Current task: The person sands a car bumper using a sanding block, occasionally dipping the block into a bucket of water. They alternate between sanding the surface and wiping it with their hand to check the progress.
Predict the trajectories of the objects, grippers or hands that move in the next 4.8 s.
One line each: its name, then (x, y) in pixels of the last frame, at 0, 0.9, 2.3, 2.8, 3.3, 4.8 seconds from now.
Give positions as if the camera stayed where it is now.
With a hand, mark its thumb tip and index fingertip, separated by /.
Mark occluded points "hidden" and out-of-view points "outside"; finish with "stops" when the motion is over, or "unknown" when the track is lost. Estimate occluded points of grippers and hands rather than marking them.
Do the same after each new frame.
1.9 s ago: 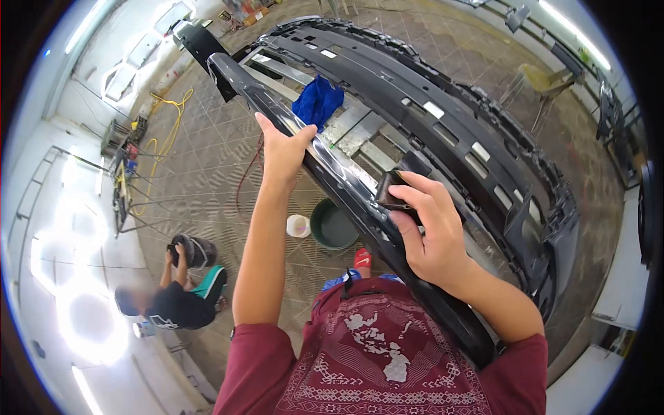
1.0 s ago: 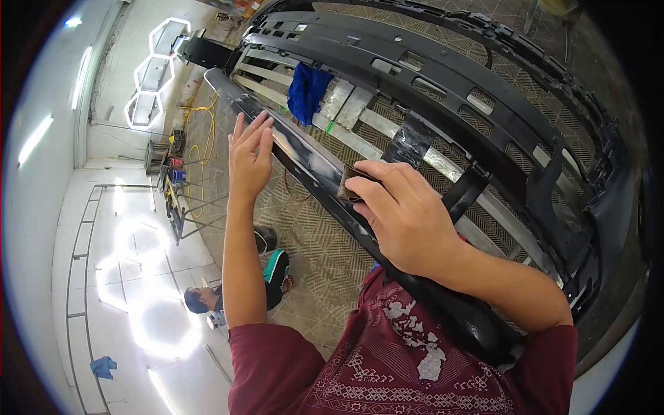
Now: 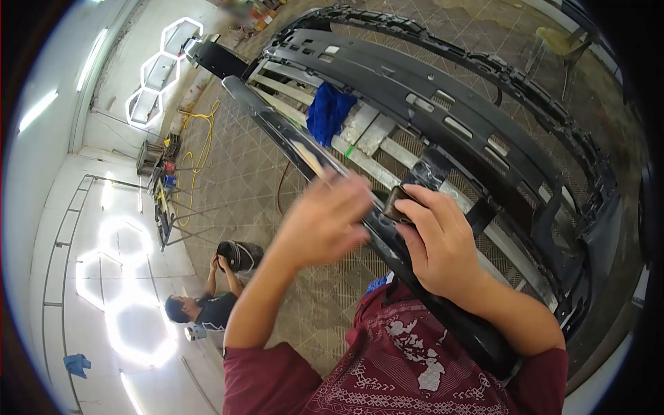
brown sanding block: (399, 205) (402, 203) (398, 212) (397, 212) (397, 209) (363, 180)
dark sandpaper sheet: (400, 205) (403, 203) (401, 214) (401, 213) (400, 211) (364, 179)
left hand: (364, 232)/(368, 198) (350, 231)/(355, 197) (329, 180)/(332, 161) (356, 207)/(354, 182) (337, 176)/(336, 156) (259, 104)/(278, 102)
right hand: (402, 228)/(402, 202) (401, 224)/(398, 199) (399, 230)/(397, 207) (399, 226)/(398, 208) (400, 225)/(399, 207) (370, 201)/(360, 174)

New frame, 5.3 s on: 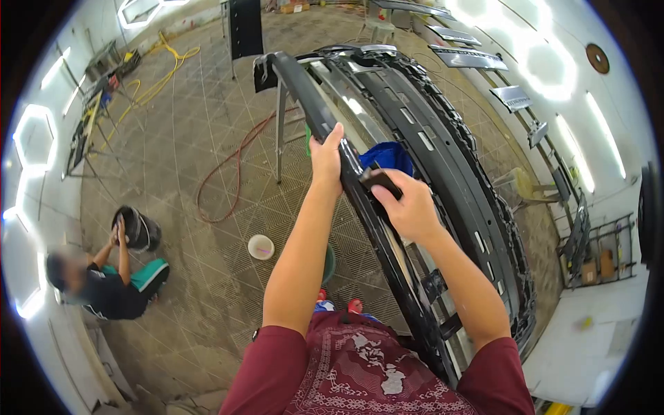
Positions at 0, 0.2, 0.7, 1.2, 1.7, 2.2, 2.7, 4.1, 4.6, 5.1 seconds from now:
brown sanding block: (378, 182) (377, 188) (375, 198) (371, 186) (382, 206) (388, 214) (373, 184) (402, 244) (411, 264) (446, 321)
dark sandpaper sheet: (382, 183) (380, 190) (379, 200) (375, 187) (386, 208) (392, 215) (376, 185) (406, 247) (415, 266) (448, 322)
left hand: (338, 121)/(332, 127) (337, 121)/(326, 127) (335, 119)/(328, 127) (336, 120)/(328, 128) (335, 120)/(343, 133) (336, 121)/(343, 135) (334, 119)/(334, 125) (332, 119)/(338, 132) (335, 118)/(348, 135) (352, 121)/(351, 135)
right hand: (378, 194)/(374, 181) (373, 190)/(372, 180) (375, 205)/(371, 190) (369, 191)/(365, 175) (380, 211)/(378, 193) (385, 219)/(383, 202) (372, 192)/(369, 175) (401, 252)/(398, 238) (412, 273)/(411, 259) (443, 333)/(454, 320)

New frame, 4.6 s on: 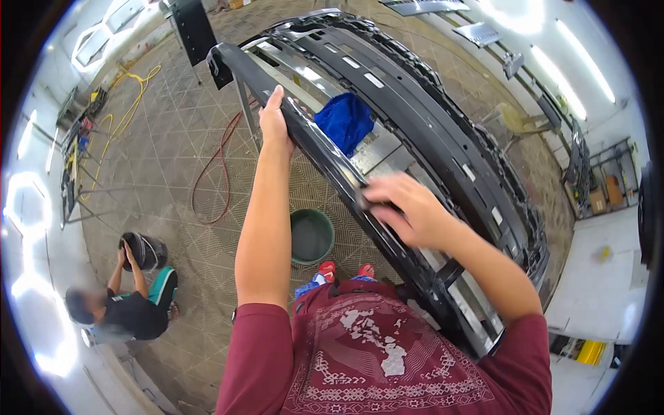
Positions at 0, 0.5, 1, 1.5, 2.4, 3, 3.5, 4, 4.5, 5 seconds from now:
brown sanding block: (371, 199) (430, 258) (440, 251) (439, 253) (440, 254) (448, 249) (456, 242) (455, 236) (421, 245) (405, 238)
dark sandpaper sheet: (376, 201) (433, 258) (443, 252) (442, 253) (442, 255) (449, 250) (457, 243) (456, 238) (422, 246) (407, 239)
left hand: (274, 84)/(292, 96) (287, 81)/(295, 95) (362, 179)/(351, 152) (381, 232)/(384, 204) (371, 231)/(383, 198) (405, 285)/(416, 248) (372, 205)/(372, 177) (419, 263)/(416, 234) (368, 189)/(374, 171) (365, 180)/(337, 150)
right hand: (376, 210)/(369, 194) (432, 272)/(437, 255) (438, 271)/(452, 248) (440, 272)/(452, 248) (437, 275)/(453, 252) (444, 269)/(458, 249) (450, 259)/(467, 240) (449, 254)/(465, 234) (423, 262)/(426, 241) (410, 254)/(410, 234)

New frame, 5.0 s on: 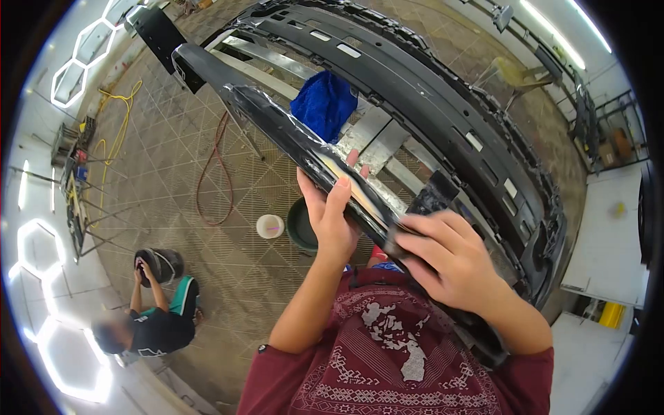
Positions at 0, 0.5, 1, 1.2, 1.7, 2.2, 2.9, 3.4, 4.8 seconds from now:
brown sanding block: (399, 241) (327, 174) (342, 185) (401, 243) (401, 216) hidden hidden hidden (233, 66)
dark sandpaper sheet: (402, 242) (332, 177) (348, 189) (404, 246) (406, 219) (349, 172) (332, 146) (374, 134) (378, 222)
left hand: (345, 176)/(310, 144) (292, 173)/(332, 148) (299, 178)/(332, 155) (296, 176)/(332, 157) (324, 169)/(329, 148) (311, 176)/(329, 156) (314, 171)/(310, 155) (348, 156)/(323, 111) (249, 67)/(240, 54)
right hand: (408, 257)/(403, 237) (343, 192)/(334, 172) (346, 199)/(338, 179) (404, 262)/(398, 241) (408, 237)/(406, 215) (358, 184)/(355, 168) (337, 155)/(333, 142) (387, 120)/(382, 113) (396, 227)/(380, 181)

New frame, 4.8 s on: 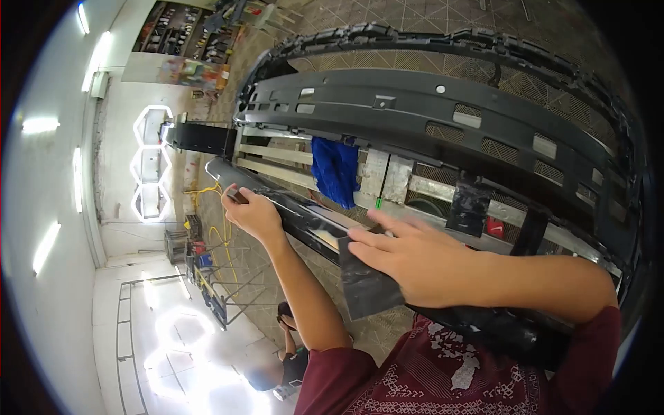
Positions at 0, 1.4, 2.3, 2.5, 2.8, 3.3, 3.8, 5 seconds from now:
brown sanding block: (234, 194) (260, 222) (262, 224) (260, 224) (261, 224) (261, 223) (259, 224) (255, 223)
dark sandpaper sheet: (368, 278) (306, 226) (323, 241) (306, 226) (306, 225) (310, 231) (302, 224) (404, 291)
left hand: (244, 188)/(233, 181) (262, 203)/(260, 206) stops
right hand: (395, 272)/(358, 242) (325, 235)/(308, 205) (320, 244)/(312, 216) (315, 236)/(313, 215) (321, 239)/(318, 217) (319, 243)/(314, 216) (315, 235)/(315, 212) (427, 300)/(394, 252)

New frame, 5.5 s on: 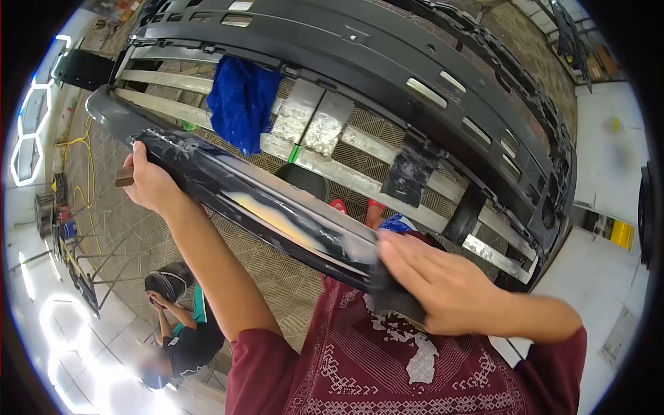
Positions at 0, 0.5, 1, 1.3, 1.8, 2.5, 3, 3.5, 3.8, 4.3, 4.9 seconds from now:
dark sandpaper sheet: (392, 288) (409, 289) (364, 280) (359, 274) (243, 230) (324, 277) (286, 242) (271, 209) (258, 206) (222, 190) (210, 184)
left hand: (140, 137)/(140, 142) (137, 139)/(136, 144) (136, 137)/(139, 141) (137, 138)/(140, 141) (135, 139)/(138, 142) (136, 139)/(135, 146) (130, 149)/(135, 149) (132, 152)/(137, 149) stops
right hand: (411, 295)/(385, 241) (428, 299)/(402, 247) (394, 291)/(367, 233) (396, 286)/(363, 228) (279, 237)/(245, 167) (355, 279)/(306, 216) (315, 261)/(272, 193) (284, 228)/(263, 164) (292, 225)/(252, 157) (260, 212)/(227, 147) (245, 202)/(220, 147)

